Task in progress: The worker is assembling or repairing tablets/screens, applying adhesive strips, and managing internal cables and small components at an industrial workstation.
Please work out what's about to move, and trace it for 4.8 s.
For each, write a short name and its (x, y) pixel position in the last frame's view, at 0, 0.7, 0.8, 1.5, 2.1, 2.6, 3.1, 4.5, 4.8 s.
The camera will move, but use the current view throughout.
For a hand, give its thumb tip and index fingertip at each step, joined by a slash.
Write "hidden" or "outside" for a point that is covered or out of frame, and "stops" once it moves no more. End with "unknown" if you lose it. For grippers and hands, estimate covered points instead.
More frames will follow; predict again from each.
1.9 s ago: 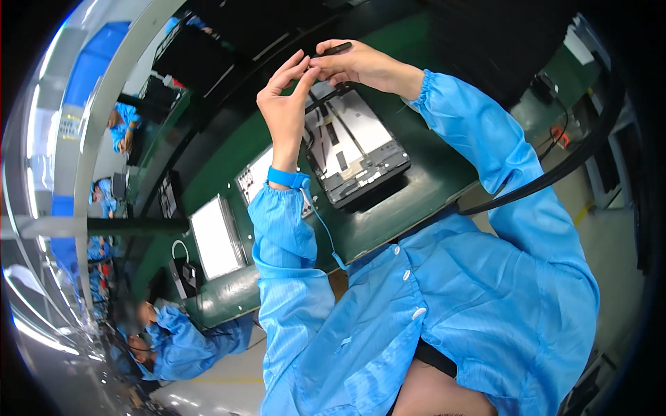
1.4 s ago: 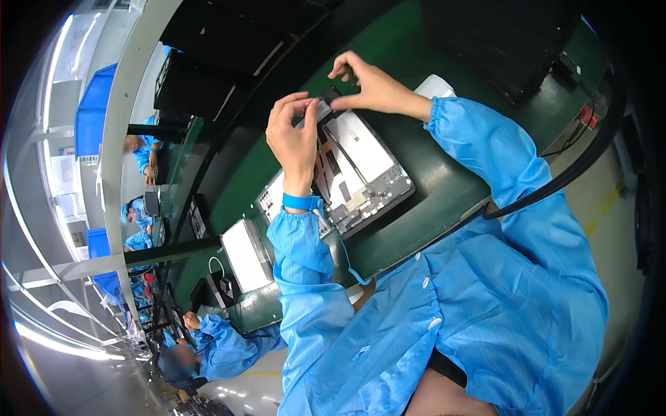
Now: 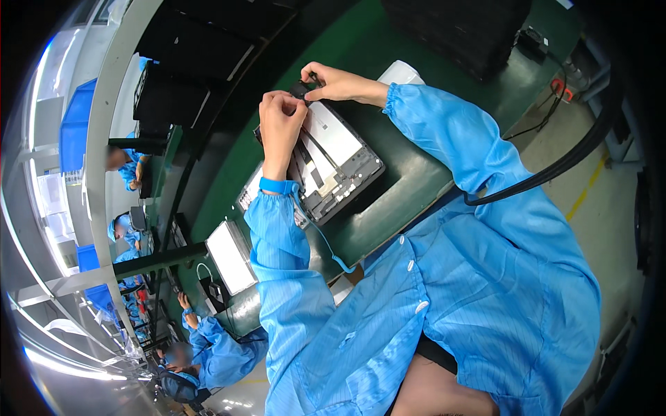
black tweezers: (313, 78) (260, 64) (252, 63) (398, 9) (415, 80) (416, 65) (281, 91) (420, 71) (410, 70)
open tablet chassis: (323, 156) (261, 135) (247, 107) (225, 145) stops
curled white sheet of adhesive strips: (401, 75) (401, 75) (401, 75) (401, 75) (396, 90) (399, 87) (399, 77) (396, 89) (367, 79)
left hand: (301, 103)/(295, 105) (274, 188)/(260, 172) (307, 173)/(289, 160) (345, 158)/(353, 143) (410, 136)/(416, 119) (409, 129)/(417, 112) (281, 145)/(268, 132) (397, 120)/(392, 87) (373, 88)/(355, 68)
right hand: (304, 99)/(302, 82) (270, 90)/(265, 70) (253, 78)/(251, 62) (390, 13)/(384, 19) (405, 90)/(406, 92) (413, 62)/(408, 68) (272, 102)/(280, 101) (407, 87)/(414, 71) (372, 61)/(379, 50)

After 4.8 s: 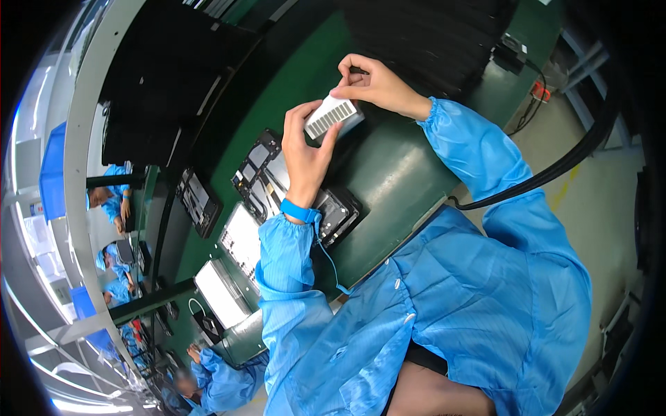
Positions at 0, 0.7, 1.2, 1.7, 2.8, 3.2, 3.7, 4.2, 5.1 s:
black tweezers: (378, 98) (351, 101) (356, 105) (358, 99) (396, 117) (417, 117) (410, 114) (401, 98) (270, 108)
curled white sheet of adhesive strips: (333, 116) (333, 140) (334, 140) (335, 137) (359, 131) (357, 134) (357, 137) (354, 138) (330, 132)
small gray adhesive strip: hidden hidden hidden hidden hidden hidden (400, 147) (381, 121) (265, 144)
left hand: (340, 125)/(319, 105) (315, 118)/(310, 114) (314, 118)/(314, 125) (318, 119)/(321, 117) (343, 153)/(367, 128) (357, 160)/(378, 142) (354, 162)/(379, 145) (354, 164)/(377, 148) (260, 161)/(258, 151)
right hand: (337, 96)/(344, 81) (329, 115)/(332, 109) (331, 120)/(338, 115) (334, 113)/(343, 112) (398, 144)/(397, 139) (408, 112)/(399, 117) (400, 123)/(401, 122) (397, 95)/(392, 99) (257, 114)/(271, 116)

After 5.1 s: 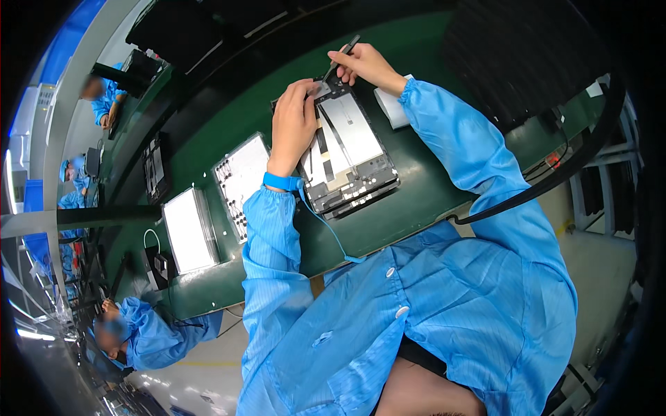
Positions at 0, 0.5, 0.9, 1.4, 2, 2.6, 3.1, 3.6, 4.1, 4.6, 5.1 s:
black tweezers: (342, 57) (337, 57) (397, 41) (346, 40) (341, 52) (341, 51) (347, 44) (282, 96) (234, 148) (235, 157) (235, 150)
left hand: (313, 97)/(316, 87) (321, 101)/(324, 92) (311, 94)/(313, 87) (321, 92)/(321, 85) (319, 88)/(314, 88) (321, 87)/(315, 84) (323, 97)/(323, 87) (231, 161)/(230, 148) (223, 172)/(213, 163) (220, 173)/(216, 164) (235, 167)/(231, 163)
right hand: (329, 55)/(336, 65) (324, 59)/(330, 65) (381, 41)/(373, 35) (334, 44)/(323, 46) (330, 55)/(321, 60) (331, 50)/(325, 59) (337, 43)/(329, 52) (356, 17)/(343, 23) (238, 154)/(228, 154) (235, 156)/(225, 161) (237, 164)/(230, 157)

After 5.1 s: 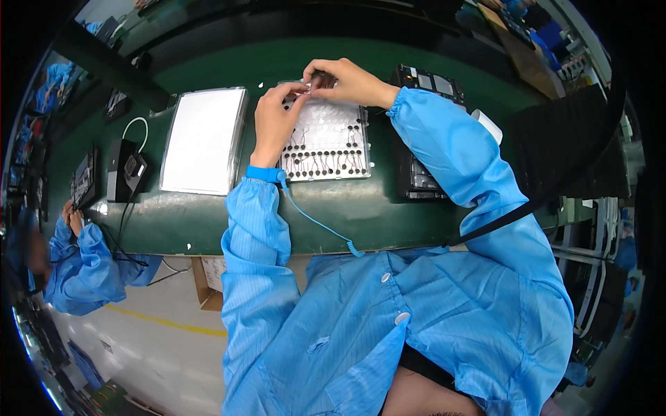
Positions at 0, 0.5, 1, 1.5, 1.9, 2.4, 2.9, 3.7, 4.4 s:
black tweezers: (322, 79) (320, 73) (325, 66) (325, 64) (392, 38) (471, 82) (471, 83) (442, 77) (470, 133)
small round wired component: (308, 92) (303, 91) (305, 88) (299, 93) (305, 97) (454, 87) (446, 93) (434, 92) hidden
left hand: (309, 96)/(306, 89) (298, 91)/(297, 89) (303, 93)/(301, 87) (299, 97)/(299, 94) (306, 103)/(304, 103) (456, 94)/(454, 75) (444, 95)/(439, 91) (435, 95)/(429, 90) (412, 112)/(396, 74)
right hand: (313, 94)/(309, 83) (310, 94)/(309, 80) (311, 92)/(311, 79) (309, 95)/(309, 81) (369, 59)/(372, 45) (456, 93)/(461, 82) (457, 87)/(461, 76) (429, 92)/(430, 71) (462, 128)/(469, 125)

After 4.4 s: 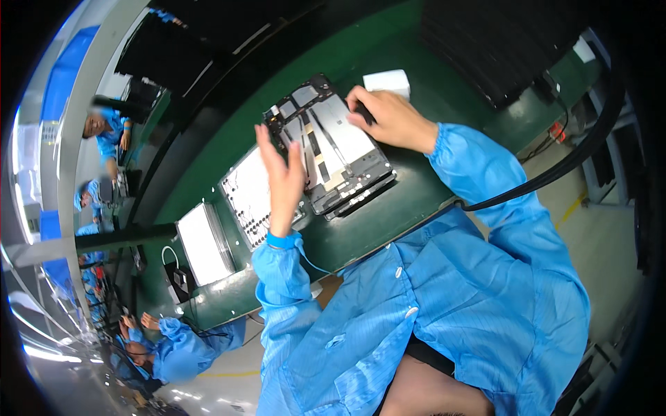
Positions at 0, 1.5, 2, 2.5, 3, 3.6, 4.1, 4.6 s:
black tweezers: (363, 111) (416, 71) (409, 68) (430, 70) (414, 72) (423, 60) (430, 42) (385, 45)
curled white sheet of adhesive strips: (387, 84) (383, 81) (386, 94) (394, 103) (394, 104) (395, 101) (386, 93) (386, 93)
small gray adhesive strip: hidden hidden hidden hidden (398, 95) (394, 72) (398, 46) (349, 68)
left hand: (297, 144)/(264, 125) (368, 121)/(370, 89) (376, 100)/(369, 85) (382, 112)/(380, 92) (384, 115)/(383, 97) (390, 113)/(383, 84) (380, 110)/(365, 70) (291, 142)/(278, 128)
right hand: (350, 116)/(357, 105) (395, 81)/(404, 67) (394, 69)/(395, 67) (411, 67)/(402, 71) (403, 79)/(401, 81) (410, 66)/(404, 64) (419, 43)/(410, 38) (371, 47)/(364, 47)

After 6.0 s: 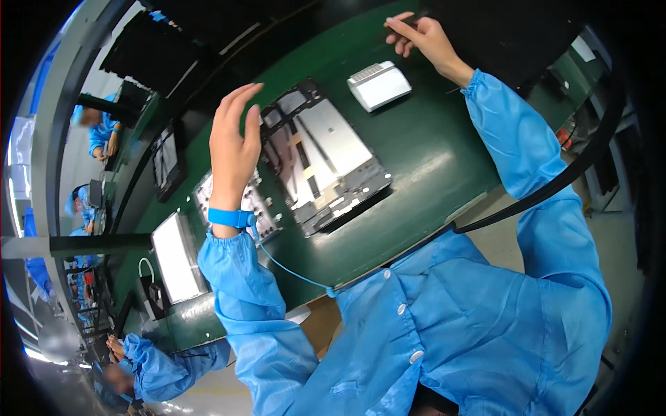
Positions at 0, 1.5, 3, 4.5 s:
black tweezers: (407, 23) (407, 34) (295, 64) (213, 177)
left hand: (255, 107)/(262, 88) (355, 97)/(362, 84) (292, 120)/(295, 106) (213, 192)/(209, 189)
right hand: (395, 25)/(388, 28) (404, 29)/(393, 34) (283, 72)/(297, 75) (217, 191)/(205, 184)

